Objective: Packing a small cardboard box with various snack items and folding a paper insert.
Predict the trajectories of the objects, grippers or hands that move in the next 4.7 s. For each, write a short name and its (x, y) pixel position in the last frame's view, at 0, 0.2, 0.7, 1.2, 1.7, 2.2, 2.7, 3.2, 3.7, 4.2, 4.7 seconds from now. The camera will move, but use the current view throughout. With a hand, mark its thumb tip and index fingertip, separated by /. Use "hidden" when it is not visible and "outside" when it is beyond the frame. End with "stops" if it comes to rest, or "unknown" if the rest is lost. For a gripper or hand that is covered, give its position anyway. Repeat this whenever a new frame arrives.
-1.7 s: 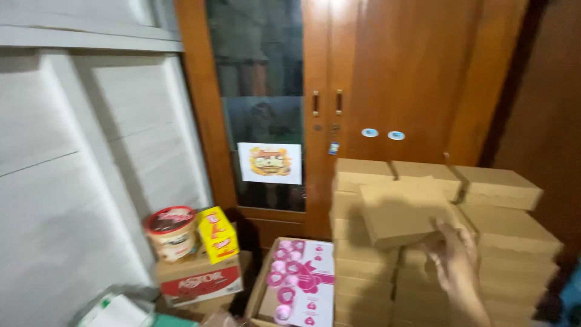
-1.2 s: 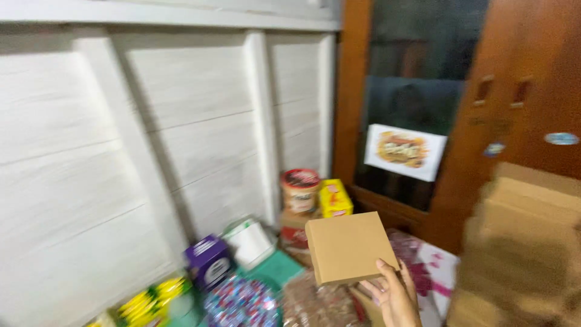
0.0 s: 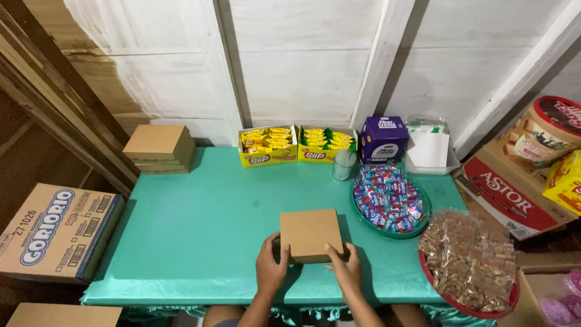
small brown cardboard box: (310, 235) (310, 237) (312, 237) (312, 240) (315, 236) (314, 235) (310, 235) (310, 237) (313, 219) stops
left hand: (286, 246)/(280, 233) (285, 246)/(282, 234) (280, 247)/(283, 238) (299, 268)/(284, 244) (296, 266)/(288, 254) (293, 265)/(281, 249) (292, 263)/(280, 249) (289, 262)/(288, 256) (290, 262)/(288, 257) (294, 266)/(285, 254) (294, 267)/(283, 249)
right hand: (328, 246)/(336, 244) (327, 250)/(332, 250) (331, 263)/(344, 239) (326, 270)/(328, 245) (314, 252)/(305, 251) (304, 257)/(299, 253) (309, 264)/(295, 254) (311, 219)/(302, 214) (312, 175)/(310, 172) (306, 184)/(305, 187) (308, 181)/(305, 172)

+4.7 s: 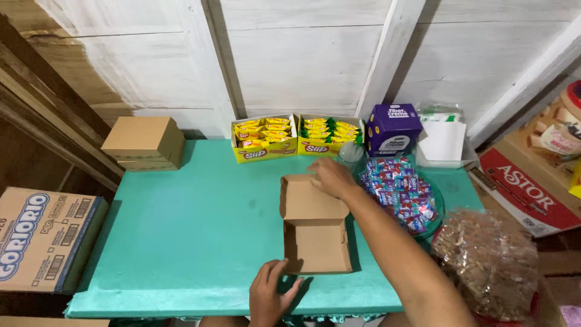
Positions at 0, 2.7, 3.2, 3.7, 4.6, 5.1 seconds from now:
small brown cardboard box: (315, 224) hidden (331, 185) (318, 229) (316, 220) (316, 220)
pink-lidded drink cup: hidden outside outside (517, 224) (304, 239) (303, 238)
right hand: (311, 179)/(308, 169) outside outside (500, 229)/(531, 202) (298, 253)/(305, 227) (297, 254)/(303, 226)

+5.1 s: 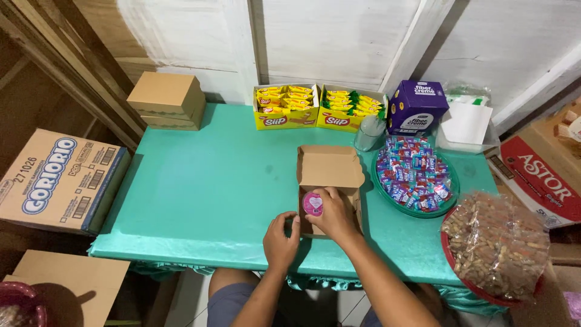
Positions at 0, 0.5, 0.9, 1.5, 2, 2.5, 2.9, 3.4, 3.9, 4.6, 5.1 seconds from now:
thin clear straw: hidden hidden hidden hidden hidden hidden hidden (404, 136) (320, 193) (300, 223) (305, 220)
left hand: (297, 220)/(296, 215) (288, 222)/(290, 214) (281, 225)/(284, 218) (280, 231)/(284, 221) (283, 224)/(289, 218) (286, 222)/(289, 217) (286, 222)/(290, 216) (287, 218)/(291, 212) (297, 220)/(294, 214) (295, 220)/(293, 214) (301, 222)/(296, 227)
right hand: (307, 218)/(315, 193) (364, 161)/(370, 150) (388, 133)/(389, 123) (379, 142)/(381, 144) (368, 164)/(366, 160) (363, 159)/(360, 165) (369, 152)/(368, 148) (397, 140)/(401, 134) (325, 199)/(326, 191) (301, 228)/(298, 225) (308, 224)/(303, 224)

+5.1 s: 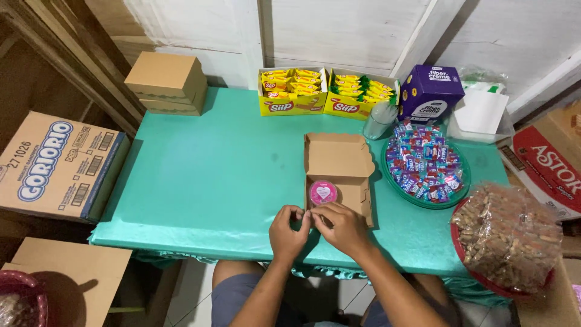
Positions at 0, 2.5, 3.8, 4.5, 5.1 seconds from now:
clear bag of peanuts: hidden (476, 183) (341, 194) (344, 201) (346, 210)
left hand: (308, 212)/(302, 217) (294, 213)/(295, 216) (340, 205)/(341, 198) (334, 202)/(333, 198) (342, 202)/(345, 194)
right hand: (315, 214)/(310, 214) (504, 173)/(499, 176) (345, 205)/(338, 203) (348, 202)/(342, 198) (349, 203)/(344, 201)

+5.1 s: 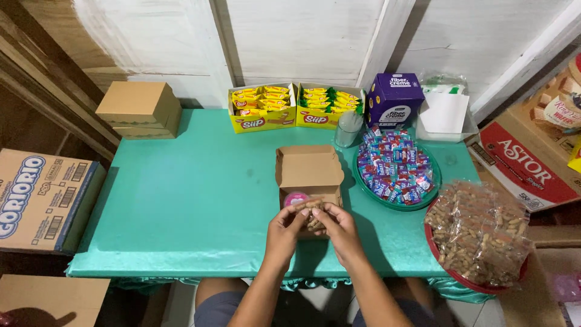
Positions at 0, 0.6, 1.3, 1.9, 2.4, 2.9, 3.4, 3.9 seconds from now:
clear bag of peanuts: (313, 218) (310, 213) (307, 204) (314, 206) (324, 202) (323, 206) (325, 200) (326, 199)
left hand: (307, 211)/(311, 203) (307, 209)/(306, 206) (303, 219)/(293, 198) (312, 223)/(299, 202) (279, 211)/(274, 199) (279, 224)/(277, 214) (283, 224)/(280, 216) (284, 224)/(281, 216)
right hand: (316, 211)/(312, 209) (312, 211)/(311, 209) (313, 218)/(311, 207) (320, 211)/(329, 194) (330, 202)/(340, 183) (327, 204)/(321, 199) (326, 214)/(324, 211) (328, 210)/(323, 201)

